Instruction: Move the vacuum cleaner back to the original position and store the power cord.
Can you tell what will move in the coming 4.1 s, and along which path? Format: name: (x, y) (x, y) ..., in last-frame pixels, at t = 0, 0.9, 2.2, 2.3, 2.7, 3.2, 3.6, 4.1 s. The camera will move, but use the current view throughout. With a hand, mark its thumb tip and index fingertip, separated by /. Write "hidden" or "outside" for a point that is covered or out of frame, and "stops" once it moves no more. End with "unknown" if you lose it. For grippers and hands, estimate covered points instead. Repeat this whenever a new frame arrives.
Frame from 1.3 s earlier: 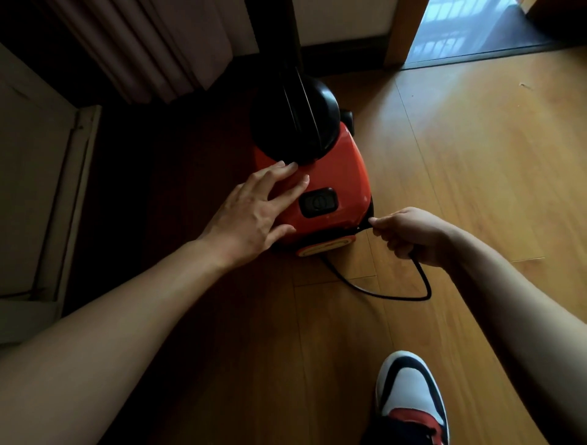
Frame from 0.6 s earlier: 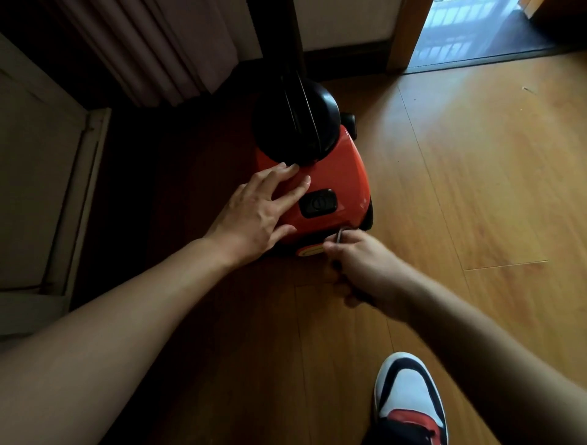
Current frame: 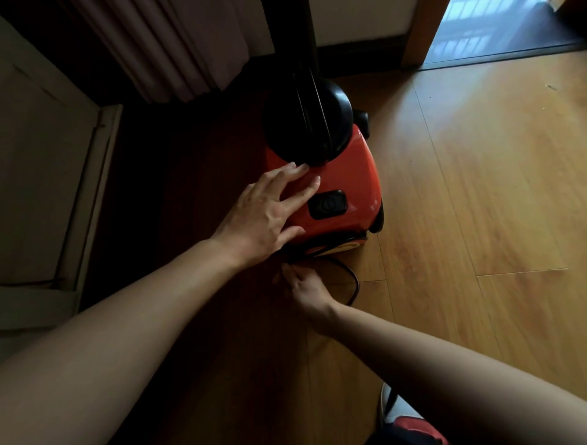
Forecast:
black power cord with plug: (334, 261) (361, 265) (386, 233) (382, 232) (326, 234) (299, 267) (328, 282) (373, 240)
left hand: (302, 232)/(313, 177) (319, 251)/(313, 179) (315, 255)/(313, 178) (315, 255)/(313, 178) (317, 243)/(314, 177) (302, 247)/(312, 177) (303, 253)/(311, 177) (302, 255)/(310, 177)
right hand: (285, 264)/(276, 287) (282, 269)/(279, 259) (389, 229)/(384, 245) (386, 227)/(376, 244) (313, 242)/(308, 254) (290, 249)/(289, 280) (336, 291)/(334, 287) (367, 247)/(376, 237)

